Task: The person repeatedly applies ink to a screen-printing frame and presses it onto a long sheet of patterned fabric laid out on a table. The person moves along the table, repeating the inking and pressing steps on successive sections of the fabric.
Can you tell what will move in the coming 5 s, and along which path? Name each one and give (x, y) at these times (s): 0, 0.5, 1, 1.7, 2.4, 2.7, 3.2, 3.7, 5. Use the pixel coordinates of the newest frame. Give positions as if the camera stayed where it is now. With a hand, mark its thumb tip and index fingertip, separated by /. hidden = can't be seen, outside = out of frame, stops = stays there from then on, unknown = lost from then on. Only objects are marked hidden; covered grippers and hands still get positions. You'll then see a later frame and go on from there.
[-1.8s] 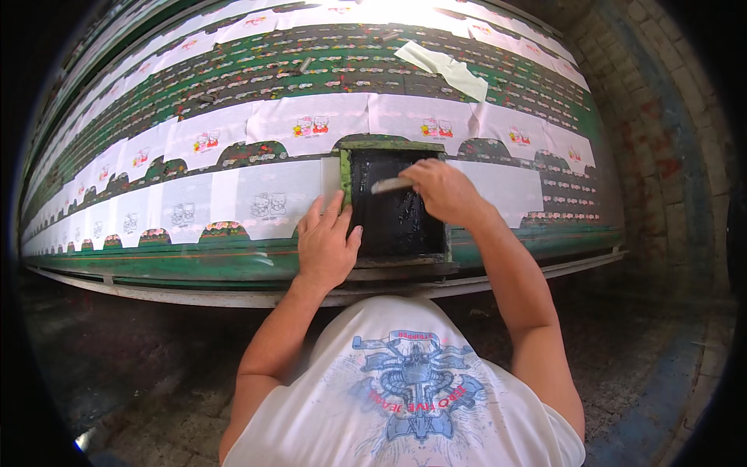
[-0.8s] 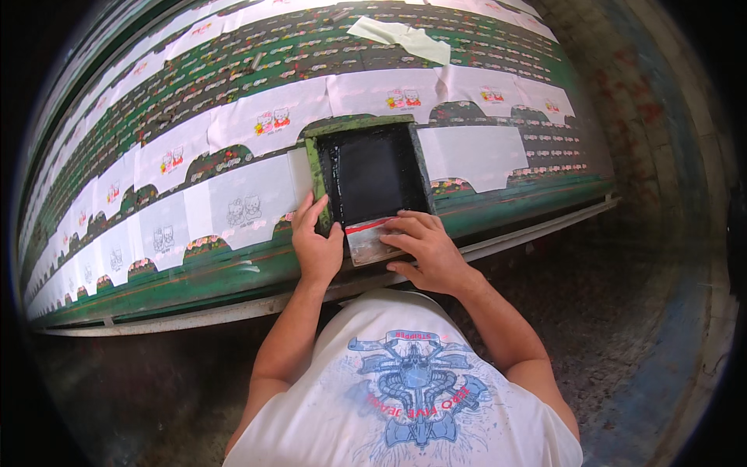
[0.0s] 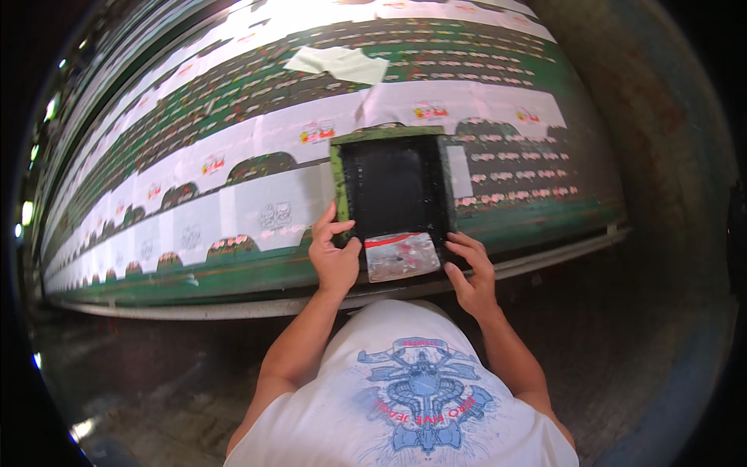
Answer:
green wooden screen-printing frame: (391, 196) (399, 197) (402, 194) (401, 195) (420, 186) (496, 167) (537, 185) (559, 166) (620, 177)
metal squeegee with red blade: (402, 257) (402, 252) (404, 226) (400, 230) (433, 244) (502, 231) (545, 242) (560, 229) (623, 225)
left hand: (352, 238)/(351, 225) (358, 238)/(356, 224) (360, 232)/(358, 209) (355, 234)/(358, 210) (389, 232)/(387, 221) (460, 219)/(456, 207) (515, 231)/(481, 201) (553, 218)/(517, 198) (623, 220)/(601, 205)
right hand: (447, 266)/(449, 244) (423, 277)/(413, 256) (430, 225)/(410, 215) (427, 241)/(403, 225) (484, 246)/(480, 228) (554, 226)/(541, 211) (585, 241)/(561, 215) (600, 231)/(584, 200) (644, 222)/(629, 196)

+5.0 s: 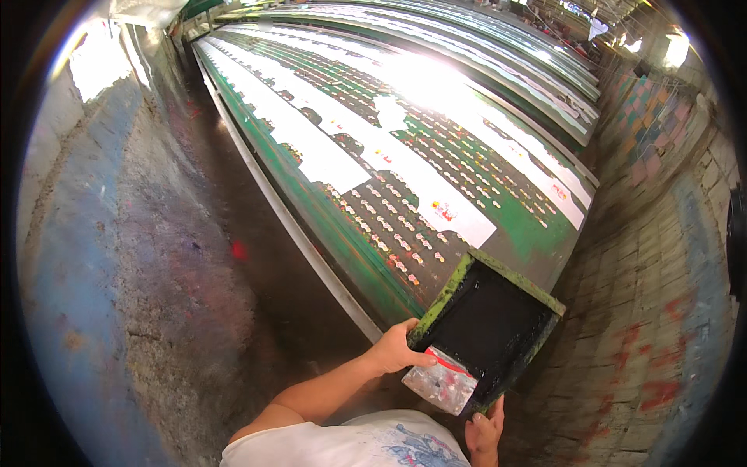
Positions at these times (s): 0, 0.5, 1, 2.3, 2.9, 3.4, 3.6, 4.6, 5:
green wooden screen-printing frame: (486, 330) (512, 349) (561, 357) (619, 219) (610, 168) (598, 145) (585, 141) (602, 208) (581, 197)
metal squeegee with red blade: (440, 381) (487, 402) (538, 405) (620, 248) (618, 193) (610, 167) (600, 162) (605, 202) (585, 188)
left hand: (435, 360)/(434, 329) (481, 388)/(466, 360) (534, 393)/(521, 369) (619, 234)/(609, 228) (613, 186)/(605, 182) (606, 160)/(598, 158) (597, 154)/(591, 154) (613, 220)/(615, 233) (594, 208)/(597, 215)
right hand: (475, 416)/(491, 380) (531, 419)/(533, 379) (571, 418)/(576, 385) (636, 259)/(629, 250) (633, 194)/(623, 184) (616, 157)/(610, 154) (598, 148)/(593, 148) (593, 180)/(584, 187) (570, 169)/(562, 172)

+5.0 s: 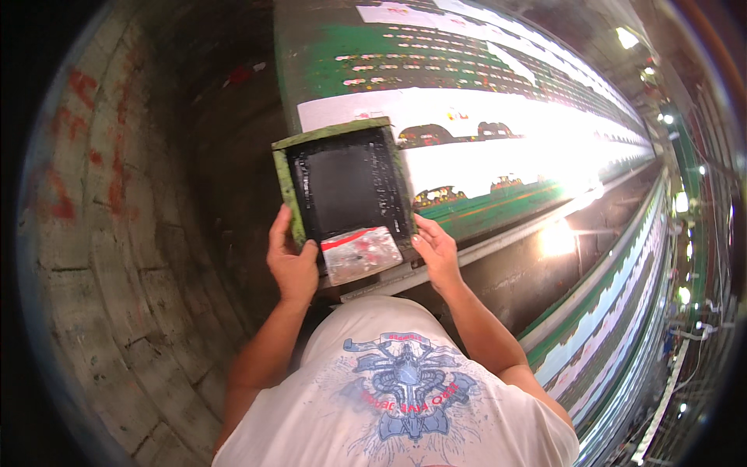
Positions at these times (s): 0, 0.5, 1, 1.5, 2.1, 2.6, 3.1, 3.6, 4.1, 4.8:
green wooden screen-printing frame: (347, 198) (381, 198) (383, 202) (374, 195) (376, 198) (386, 200) (381, 199) (410, 185) (467, 179) (460, 180)
metal squeegee with red blade: (361, 255) (398, 248) (399, 247) (404, 242) (393, 222) (381, 184) (395, 246) (428, 239) (480, 220) (486, 212)
left hand: (310, 242)/(293, 208) (351, 239)/(350, 224) (352, 238)/(350, 225) (340, 237)/(336, 221) (339, 230)/(331, 214) (336, 233)/(341, 211) (347, 235)/(338, 209) (374, 229)/(375, 211) (428, 214)/(430, 202) (437, 214)/(433, 199)
right hand: (413, 238)/(414, 216) (440, 232)/(437, 214) (440, 234)/(441, 215) (413, 256)/(405, 241) (414, 216)/(399, 212) (403, 187)/(379, 180) (408, 266)/(394, 246) (458, 241)/(458, 218) (504, 225)/(504, 209) (496, 215)/(485, 206)

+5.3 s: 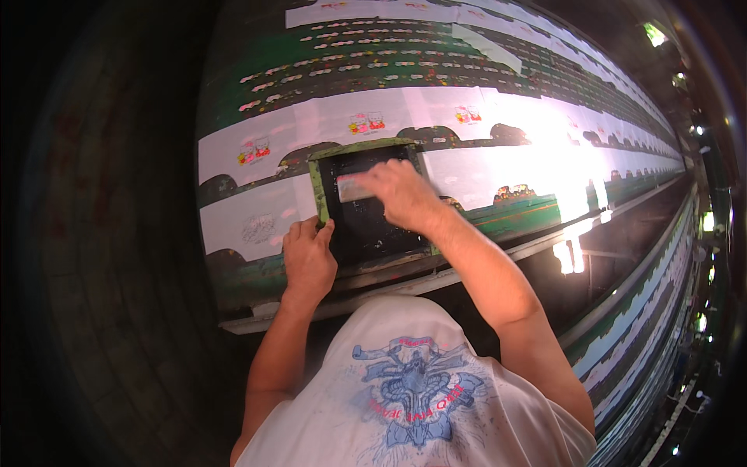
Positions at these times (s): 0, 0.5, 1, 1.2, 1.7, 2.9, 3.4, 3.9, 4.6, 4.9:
green wooden screen-printing frame: (373, 204) (363, 201) (361, 196) (359, 198) (366, 202) (382, 198) (464, 190) (466, 186) (475, 186) (472, 190)
metal squeegee with red blade: (361, 186) (367, 256) (384, 256) (384, 256) (384, 256) (394, 256) (481, 234) (491, 231) (483, 188) (473, 154)
left hand: (323, 243)/(330, 222) (310, 234)/(318, 214) (309, 220)/(310, 207) (309, 217)/(308, 204) (325, 234)/(319, 210) (341, 246)/(341, 226) (430, 227)/(434, 213) (434, 224)/(435, 212) (439, 216)/(437, 203) (431, 215)/(427, 199)
right hand: (384, 197)/(363, 185) (373, 276)/(367, 255) (438, 294)/(445, 272) (450, 297)/(457, 279) (433, 297)/(436, 276) (438, 257)/(437, 236) (510, 235)/(508, 219) (499, 244)/(494, 231) (498, 188)/(482, 182) (487, 159)/(467, 148)

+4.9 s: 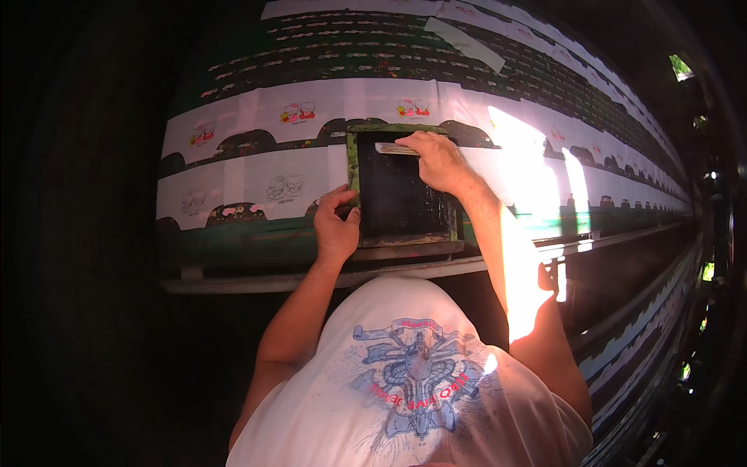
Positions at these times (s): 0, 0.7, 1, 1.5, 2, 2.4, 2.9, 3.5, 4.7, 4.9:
green wooden screen-printing frame: (405, 189) (399, 184) (400, 184) (470, 181) (492, 186) (495, 186) (492, 185) (493, 181) (456, 162) (463, 165)
metal squeegee with red blade: (398, 148) (394, 237) (397, 237) (466, 230) (485, 229) (485, 228) (488, 207) (472, 213) (447, 193) (447, 193)
left hand: (355, 211)/(351, 195) (355, 215)/(353, 195) (352, 219)/(354, 200) (433, 212)/(440, 199) (454, 213)/(457, 201) (451, 212)/(453, 200) (457, 208)/(457, 187) (449, 205)/(457, 188) (445, 183)/(434, 158) (460, 188)/(452, 163)
right hand: (423, 156)/(400, 143) (410, 255)/(398, 234) (435, 248)/(440, 227) (499, 244)/(504, 224) (524, 245)/(524, 227) (521, 247)/(524, 229) (513, 210)/(503, 204) (497, 220)/(488, 209) (526, 341)/(531, 334) (528, 339)/(535, 333)

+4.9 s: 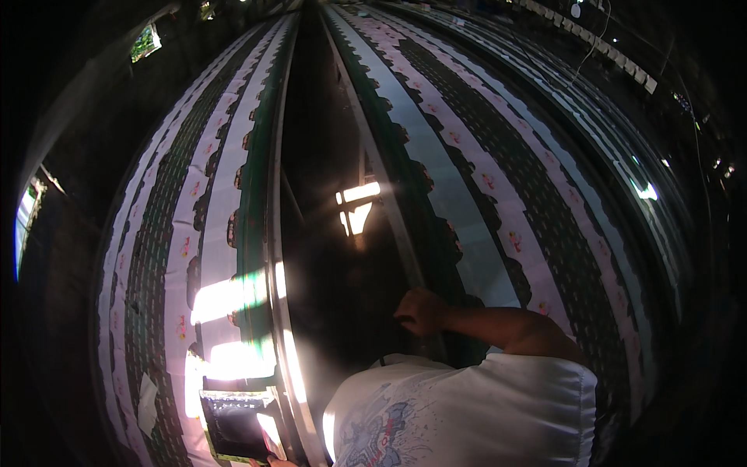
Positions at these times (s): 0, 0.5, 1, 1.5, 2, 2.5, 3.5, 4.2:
green wooden screen-printing frame: (243, 426) (232, 415) (204, 407) (208, 414) (215, 430) (220, 440) (227, 453) (227, 432)
metal squeegee with red blade: (271, 434) (263, 426) (230, 414) (240, 422) (242, 437) (248, 448) (257, 461) (273, 433)
left hand: (263, 427)/(244, 434) (263, 403)/(243, 406) (264, 390)/(243, 389) (263, 394)/(243, 392) (266, 399)/(245, 395) (268, 404)/(247, 399) outside (266, 465)/outside

